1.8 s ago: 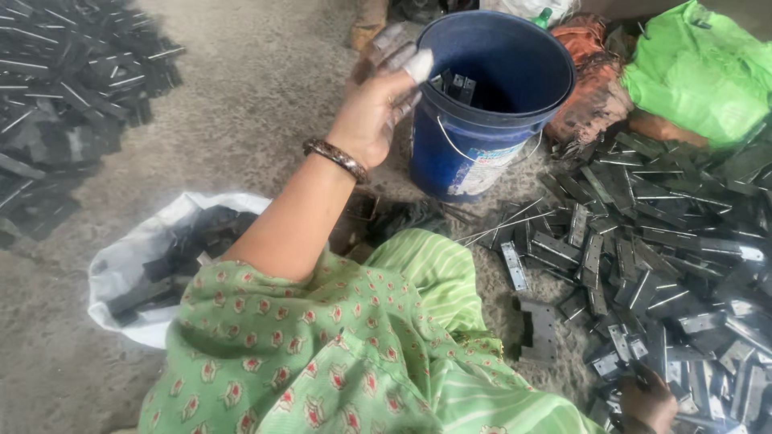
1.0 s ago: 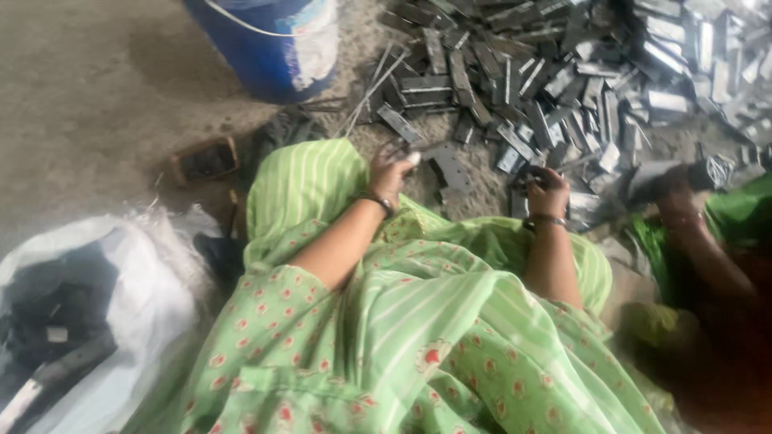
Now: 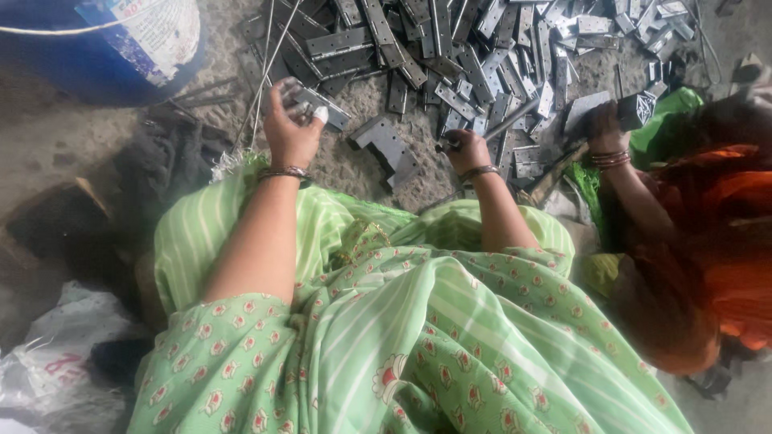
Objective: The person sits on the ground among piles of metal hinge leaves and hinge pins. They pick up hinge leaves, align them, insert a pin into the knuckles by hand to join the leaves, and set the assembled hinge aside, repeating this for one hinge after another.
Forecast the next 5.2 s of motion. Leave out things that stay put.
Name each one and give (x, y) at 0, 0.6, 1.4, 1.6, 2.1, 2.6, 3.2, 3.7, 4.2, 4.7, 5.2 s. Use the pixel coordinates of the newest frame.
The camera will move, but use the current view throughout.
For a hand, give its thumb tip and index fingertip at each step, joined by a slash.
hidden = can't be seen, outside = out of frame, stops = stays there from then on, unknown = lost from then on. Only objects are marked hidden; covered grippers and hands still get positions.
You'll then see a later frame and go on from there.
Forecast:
stack of steel hinges: (408, 63) (408, 63) (403, 102) (391, 138) (392, 140) (286, 71) (273, 59) (280, 72) (286, 82) (291, 92) (341, 107)
steel butt hinge: hidden hidden hidden hidden hidden hidden hidden (408, 80) (382, 133) (387, 134) (393, 125)
left hand: (331, 102)/(297, 63) (352, 88)/(323, 44) (348, 86)/(317, 50) (334, 99)/(304, 59) (343, 96)/(315, 58) (284, 55)/(262, 35) (263, 32)/(244, 13) unknown
right hand: (442, 140)/(439, 127) (375, 49)/(391, 3) (419, 129)/(404, 126) (399, 144)/(390, 147) (404, 135)/(397, 136) (351, 69)/(346, 57) (322, 107)/(311, 78) (409, 100)/(417, 64) (392, 155)/(383, 122) (393, 145)/(394, 118) (395, 138)/(397, 115)

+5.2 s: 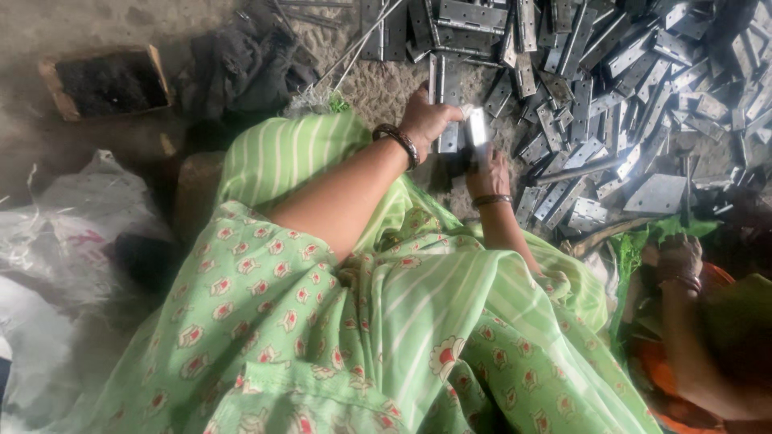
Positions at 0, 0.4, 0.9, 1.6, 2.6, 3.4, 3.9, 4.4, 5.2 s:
stack of steel hinges: (444, 96) (440, 85) (425, 80) (421, 80) (403, 31) (400, 37) (397, 58) (386, 62) (387, 64)
steel butt hinge: (478, 133) (503, 122) (493, 123) (470, 150) hidden hidden hidden hidden hidden
steel butt hinge: hidden hidden hidden (522, 12) (522, 12) (509, 47) (480, 135) (465, 143) (466, 143)
left hand: (469, 110)/(460, 96) (464, 96)/(443, 81) (456, 89)/(437, 74) (451, 88)/(436, 75) (433, 23)/outside (428, 25)/(400, 6) (422, 46)/(399, 14) (414, 51)/(390, 19) (415, 53)/(388, 21)
right hand: (474, 146)/(486, 124) (507, 136)/(507, 124) (494, 141)/(484, 131) (477, 159)/(478, 149) (478, 55)/outside (489, 78)/(487, 57) (484, 147)/(484, 128) (477, 170)/(479, 131) (480, 177)/(481, 144)

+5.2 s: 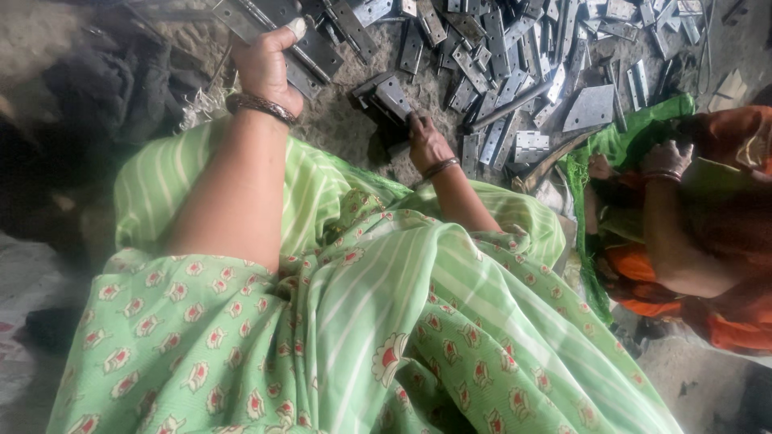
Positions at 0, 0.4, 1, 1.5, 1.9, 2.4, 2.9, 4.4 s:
stack of steel hinges: (275, 36) (276, 43) (327, 54) (331, 42) (271, 5) outside (289, 39) outside
steel butt hinge: (393, 101) (397, 104) (355, 53) (343, 22) outside outside (297, 36) hidden
steel butt hinge: hidden hidden hidden hidden hidden (368, 85) (397, 96) outside
left hand: (300, 16)/outside (308, 18)/outside (376, 70)/(359, 46) (331, 26)/outside outside outside outside outside
right hand: (416, 133)/(408, 99) (421, 117)/(412, 101) (389, 93)/(381, 61) (384, 60)/(377, 21) (362, 36)/outside (367, 67)/(358, 51) (416, 117)/(408, 78) (366, 33)/(357, 5)

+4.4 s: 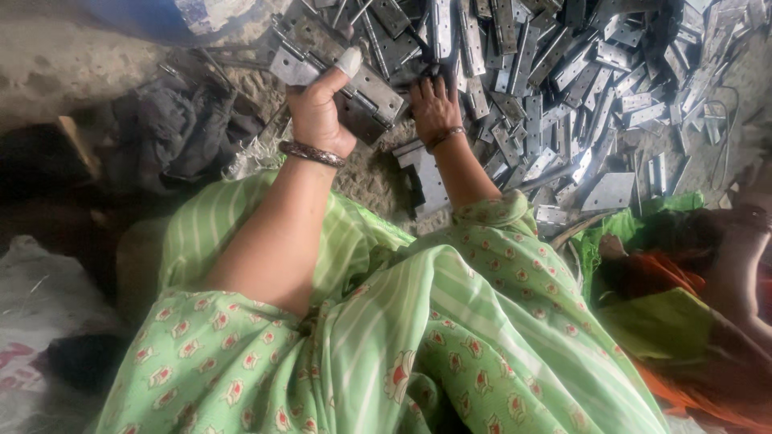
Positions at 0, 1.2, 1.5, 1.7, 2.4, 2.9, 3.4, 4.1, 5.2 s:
stack of steel hinges: (338, 75) (338, 113) (365, 127) (379, 142) (358, 121) (336, 139) (340, 142) (332, 98) (342, 114)
steel butt hinge: hidden (436, 164) (451, 167) (446, 169) (441, 169) (435, 186) (355, 155) (335, 96) hidden
left hand: (352, 62)/(326, 31) (361, 91)/(342, 61) (393, 118)/(380, 92) (407, 135)/(395, 114) (372, 107)/(366, 91) (347, 117)/(354, 91) (331, 123)/(367, 109) (347, 97)/(346, 57) (352, 100)/(350, 81)
right hand: (414, 101)/(409, 75) (444, 172)/(435, 169) (452, 181)/(445, 174) (456, 181)/(453, 170) (458, 186)/(459, 171) (457, 192)/(458, 179) (355, 216)/(354, 186) (417, 109)/(417, 64) (422, 182)/(445, 145)

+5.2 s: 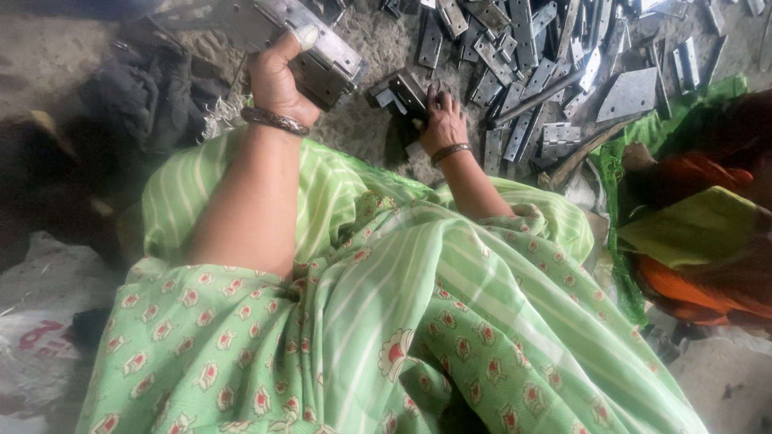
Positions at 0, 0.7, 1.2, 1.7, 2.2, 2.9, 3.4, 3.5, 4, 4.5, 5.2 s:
stack of steel hinges: (302, 46) (307, 53) (311, 53) (311, 57) (314, 61) (308, 44) (335, 60) (329, 38) (311, 26) (318, 23) (318, 45)
steel butt hinge: (410, 99) (417, 90) (417, 91) (410, 95) (427, 111) (440, 73) (326, 71) (318, 61) hidden hidden hidden
steel butt hinge: hidden hidden hidden hidden hidden hidden outside outside outside outside (417, 92)
left hand: (307, 26)/(301, 6) (316, 21)/(301, 4) (319, 25)/(300, 5) (321, 25)/(308, 10) (317, 26)/(301, 12) (317, 21)/(318, 6) (296, 7)/(317, 0) (290, 1)/outside (306, 6)/outside (321, 4)/outside (292, 2)/(305, 0)
right hand: (415, 118)/(431, 72) (429, 110)/(432, 85) (427, 111)/(438, 85) (419, 116)/(432, 96) (437, 110)/(439, 101) (452, 86)/(456, 74) outside outside outside (434, 9)/outside (431, 110)/(433, 68)

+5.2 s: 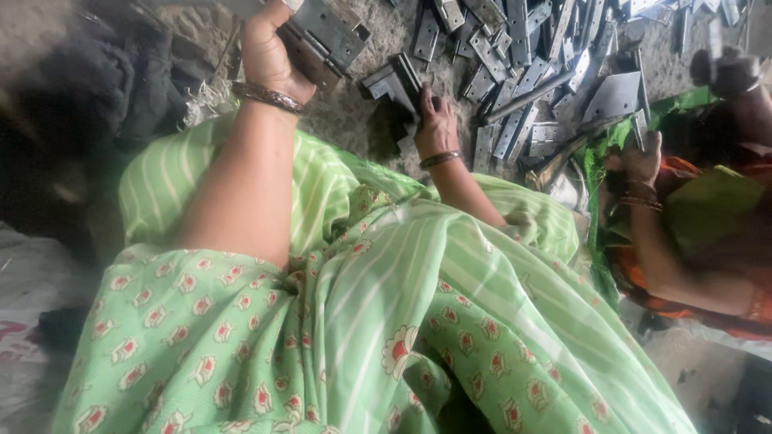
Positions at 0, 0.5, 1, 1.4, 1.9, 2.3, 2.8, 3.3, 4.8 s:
stack of steel hinges: (311, 30) (303, 36) (309, 35) (310, 38) (307, 39) (301, 28) (304, 15) (324, 8) (349, 9)
steel butt hinge: (409, 84) (399, 85) (398, 84) (458, 51) (405, 87) (403, 87) (419, 73) outside hidden
left hand: outside outside outside outside outside outside outside (331, 4)/outside outside
right hand: (423, 103)/(426, 60) (401, 105)/(409, 76) (403, 108)/(414, 80) (444, 72)/(462, 49) (414, 112)/(417, 83) (424, 98)/(432, 79) (429, 82)/(435, 60) outside (352, 97)/(352, 31)

